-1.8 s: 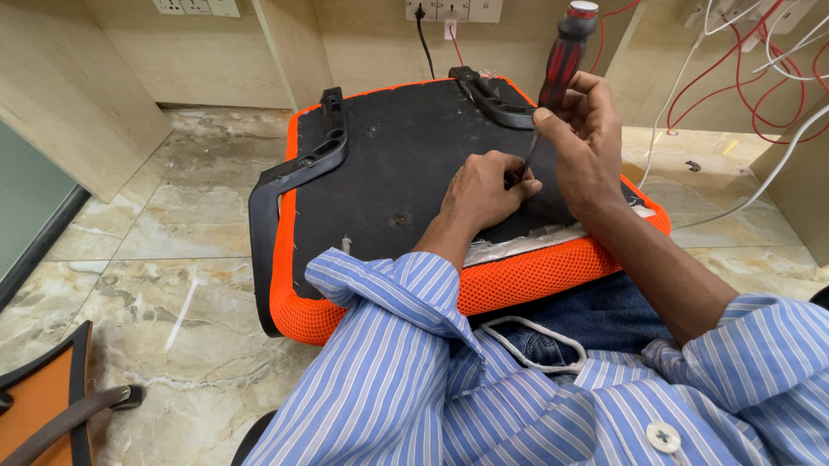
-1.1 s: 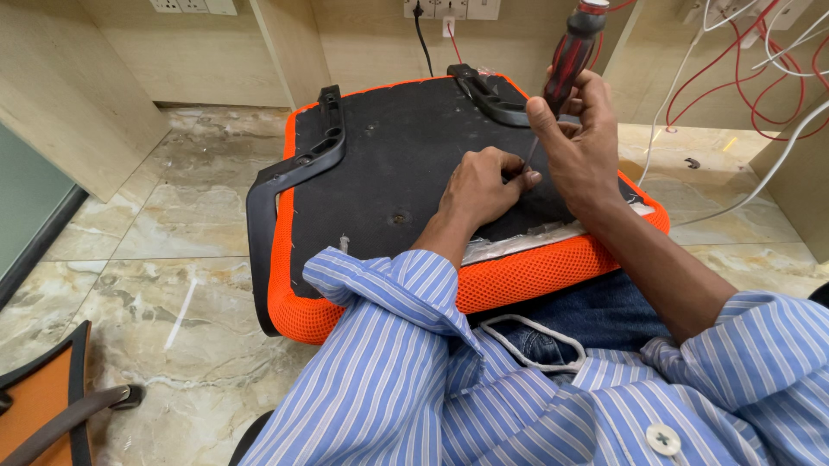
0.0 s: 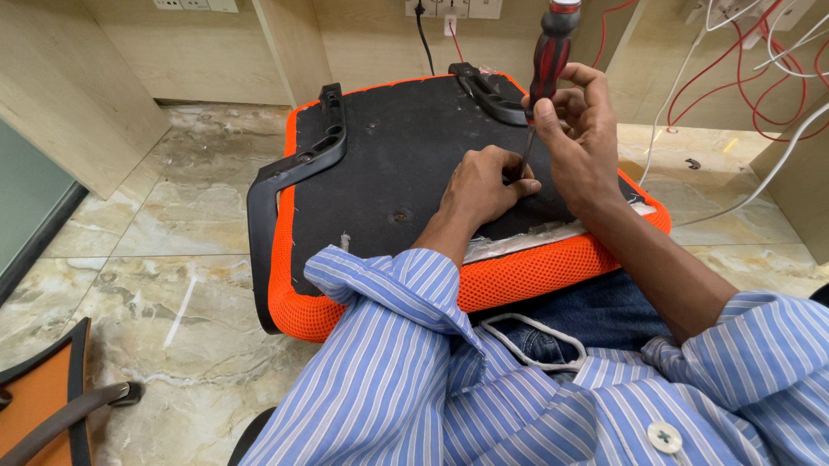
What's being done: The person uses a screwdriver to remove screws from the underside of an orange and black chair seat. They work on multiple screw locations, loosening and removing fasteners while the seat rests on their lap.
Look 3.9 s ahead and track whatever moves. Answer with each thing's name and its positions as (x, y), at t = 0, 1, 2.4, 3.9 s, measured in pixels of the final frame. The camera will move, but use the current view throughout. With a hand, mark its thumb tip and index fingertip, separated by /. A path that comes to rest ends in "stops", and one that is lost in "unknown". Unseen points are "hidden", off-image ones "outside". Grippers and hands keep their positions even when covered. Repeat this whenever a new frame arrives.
right hand: (536, 104)/(557, 70) (516, 117)/(546, 85) (531, 109)/(561, 76) (542, 100)/(566, 67)

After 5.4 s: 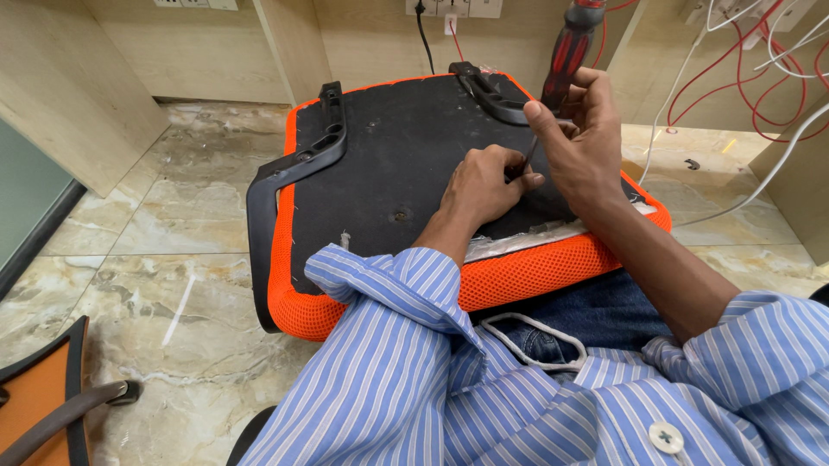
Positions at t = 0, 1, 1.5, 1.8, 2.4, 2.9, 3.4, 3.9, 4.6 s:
red and black screwdriver: (561, 75) (552, 73) (562, 73) (561, 75) (557, 70) (571, 82) (586, 88) (589, 75) (549, 78)
left hand: (539, 180)/(526, 179) (538, 182)/(524, 181) (539, 181)/(527, 178) (540, 187)/(522, 184) (525, 174)/(535, 168) (539, 184)/(524, 169) (535, 182)/(524, 170) (533, 179)/(538, 167) (534, 175)/(533, 168)
right hand: (530, 105)/(557, 79) (538, 101)/(555, 74) (546, 96)/(564, 65) (535, 104)/(563, 71) (552, 89)/(558, 60) (525, 112)/(537, 83) (550, 92)/(565, 71) (570, 82)/(570, 66) (540, 99)/(552, 68)

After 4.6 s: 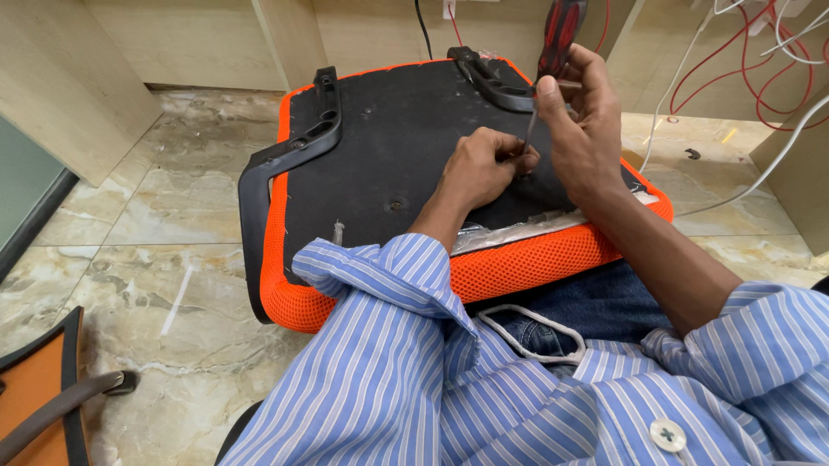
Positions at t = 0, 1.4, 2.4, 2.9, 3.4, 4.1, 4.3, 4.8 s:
red and black screwdriver: (552, 60) (573, 64) (561, 54) (573, 56) (570, 51) (569, 46) (564, 51) (570, 44)
left hand: (534, 162)/(533, 155) (537, 174)/(518, 167) (534, 178)/(522, 165) (534, 175)/(523, 158) (531, 178)/(531, 159) (539, 178)/(519, 156) (539, 172)/(525, 159) (532, 177)/(526, 158)
right hand: (541, 82)/(554, 49) (536, 83)/(566, 52) (527, 96)/(565, 39) (537, 84)/(551, 55) (533, 78)/(547, 60) (535, 75)/(558, 42) (541, 81)/(569, 40) (559, 72)/(567, 42)

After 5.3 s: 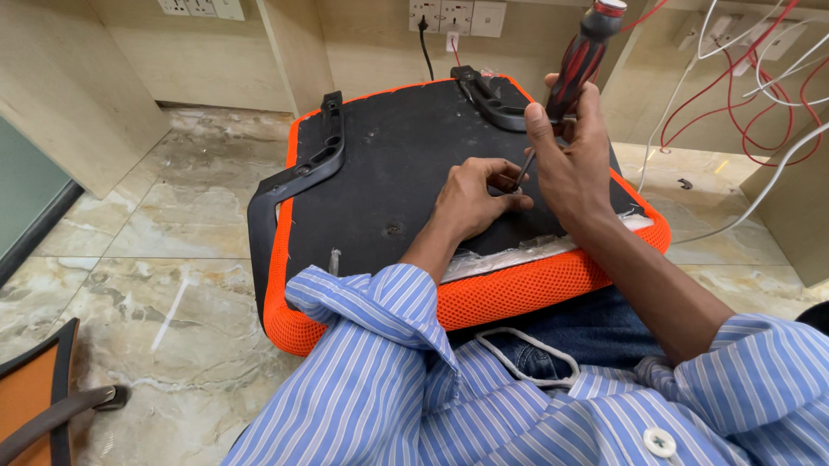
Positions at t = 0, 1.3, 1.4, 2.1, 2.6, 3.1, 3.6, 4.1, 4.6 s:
red and black screwdriver: (566, 88) (566, 91) (568, 90) (527, 95) (535, 103) (537, 91) (544, 93) (558, 108) (567, 107)
left hand: (528, 206)/(519, 180) (517, 192)/(528, 178) (516, 190)/(525, 181) (502, 191)/(512, 178) (511, 195)/(517, 184) (519, 187)/(513, 178) (514, 200)/(525, 183) (526, 206)/(511, 186) (519, 203)/(522, 175)
right hand: (529, 110)/(550, 86) (519, 132)/(547, 85) (519, 133)/(546, 86) (516, 136)/(519, 99) (513, 150)/(521, 118) (510, 143)/(536, 101) (524, 148)/(536, 109) (514, 148)/(537, 104) (530, 142)/(555, 91)

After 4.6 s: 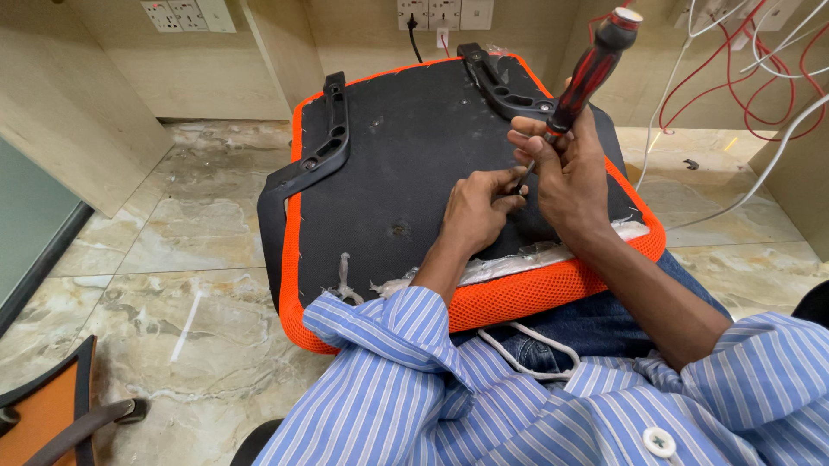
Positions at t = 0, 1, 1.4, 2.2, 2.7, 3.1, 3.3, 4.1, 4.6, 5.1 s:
right hand: (534, 139)/(558, 85) (551, 121)/(567, 100) (524, 139)/(562, 90) (520, 134)/(544, 104) (537, 121)/(546, 97) (552, 123)/(548, 104) (554, 120)/(544, 107) (560, 119)/(553, 92) (516, 143)/(555, 85) (543, 121)/(573, 81)

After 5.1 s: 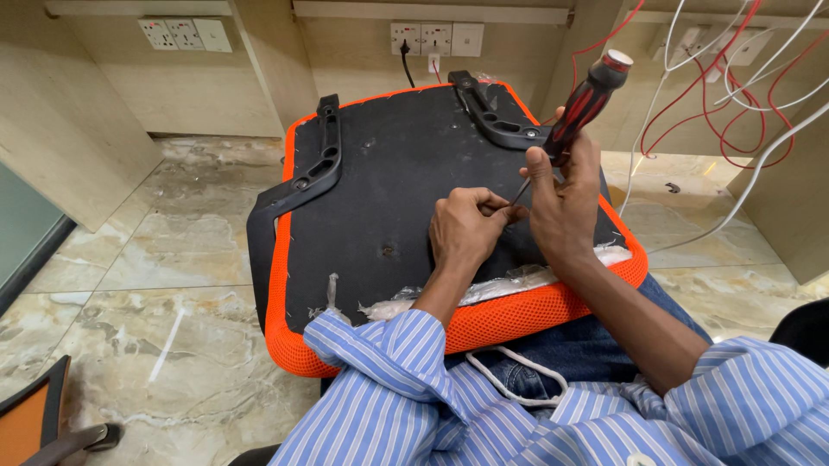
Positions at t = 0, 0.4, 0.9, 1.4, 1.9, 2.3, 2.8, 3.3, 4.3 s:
red and black screwdriver: (567, 128) (552, 120) (553, 120) (563, 131) (570, 126) (567, 123) (589, 161) (590, 149) (568, 158)
left hand: (521, 211)/(509, 205) (516, 216)/(517, 208) (522, 214)/(521, 205) (521, 223)/(506, 205) (509, 218)/(513, 212) (518, 220)/(510, 204) (510, 200)/(489, 210) (459, 182)/(443, 189) (492, 195)/(466, 224)
right hand: (532, 150)/(560, 113) (535, 155)/(553, 111) (543, 152)/(545, 122) (537, 150)/(539, 121) (545, 144)/(541, 123) (547, 144)/(538, 126) (528, 156)/(542, 126) (538, 150)/(545, 146) (516, 176)/(553, 155)

